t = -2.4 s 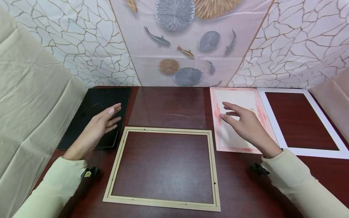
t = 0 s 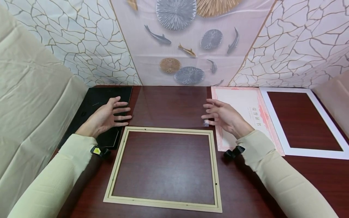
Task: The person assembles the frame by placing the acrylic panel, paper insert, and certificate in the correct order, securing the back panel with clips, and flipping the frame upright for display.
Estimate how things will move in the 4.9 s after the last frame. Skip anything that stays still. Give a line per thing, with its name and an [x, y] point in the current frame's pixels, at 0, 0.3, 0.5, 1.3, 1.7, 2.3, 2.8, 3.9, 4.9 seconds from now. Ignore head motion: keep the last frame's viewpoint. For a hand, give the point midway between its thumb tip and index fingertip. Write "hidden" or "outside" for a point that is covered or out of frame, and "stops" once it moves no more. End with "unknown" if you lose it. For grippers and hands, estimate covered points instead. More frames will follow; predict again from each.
clear acrylic sheet: [170, 105] [170, 105] [170, 105] [171, 108] [171, 109] [170, 115] [168, 129] [166, 161] [165, 166]
left hand: [128, 99] [129, 100] [129, 101] [130, 102] [132, 104] [133, 110] [129, 122] [125, 150] [125, 155]
right hand: [210, 105] [210, 106] [212, 105] [215, 107] [216, 110] [216, 113] [216, 122] [216, 150] [215, 155]

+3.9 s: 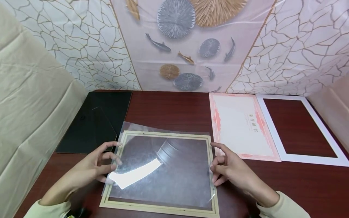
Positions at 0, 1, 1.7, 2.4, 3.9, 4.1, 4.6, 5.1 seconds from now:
left hand: [123, 154] [124, 159] [123, 161] [125, 161] [134, 162] [133, 160] [132, 157] [128, 146]
right hand: [213, 154] [212, 159] [210, 158] [209, 158] [209, 180] stops

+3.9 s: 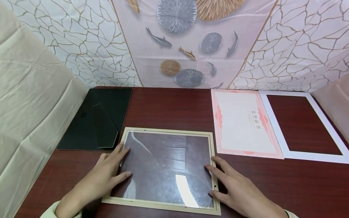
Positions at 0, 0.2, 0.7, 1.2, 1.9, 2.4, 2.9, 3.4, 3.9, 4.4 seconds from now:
clear acrylic sheet: [165, 167] [165, 167] [165, 167] [165, 167] [165, 165] [166, 160] [170, 144] [172, 130] [171, 123] [171, 123]
light wooden picture frame: [165, 168] [165, 168] [165, 168] [165, 168] [165, 166] [166, 160] [170, 144] [172, 130] [171, 124] [171, 123]
left hand: [135, 160] [134, 157] [133, 154] [128, 144] [135, 175] [135, 175] [139, 159] [143, 145] [143, 139] [135, 117]
right hand: [210, 178] [211, 178] [211, 178] [212, 178] [210, 187] [211, 181] [212, 162] [212, 144] [212, 136] [212, 136]

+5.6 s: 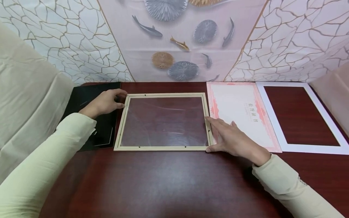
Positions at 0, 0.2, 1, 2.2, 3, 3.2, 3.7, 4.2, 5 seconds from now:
left hand: [131, 99] [132, 100] [131, 98] [129, 99] [134, 123] [135, 133] [133, 136] stops
right hand: [208, 133] [208, 134] [208, 133] [208, 133] [208, 133] [208, 133] [258, 115] [288, 116] [280, 120]

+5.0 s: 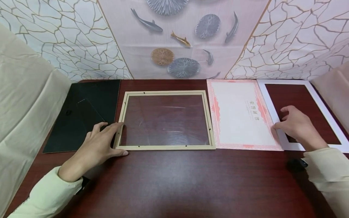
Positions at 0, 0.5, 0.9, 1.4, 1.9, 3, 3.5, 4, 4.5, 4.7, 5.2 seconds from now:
white paper mat border: [300, 113] [302, 113] [305, 113] [301, 115] [295, 113] [214, 114] [185, 116] [171, 117] [171, 116] [170, 116] [166, 116]
right hand: [282, 119] [284, 116] [287, 115] [283, 123] [279, 134] [224, 143] [203, 142] [187, 142] [187, 141] [186, 141] [182, 141]

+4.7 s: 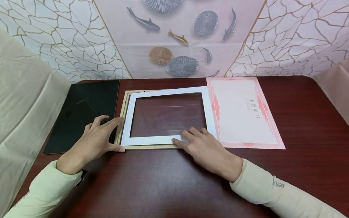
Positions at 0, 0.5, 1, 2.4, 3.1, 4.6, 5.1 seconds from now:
right hand: [185, 140] [182, 140] [183, 141] [203, 108] [247, 107] unknown

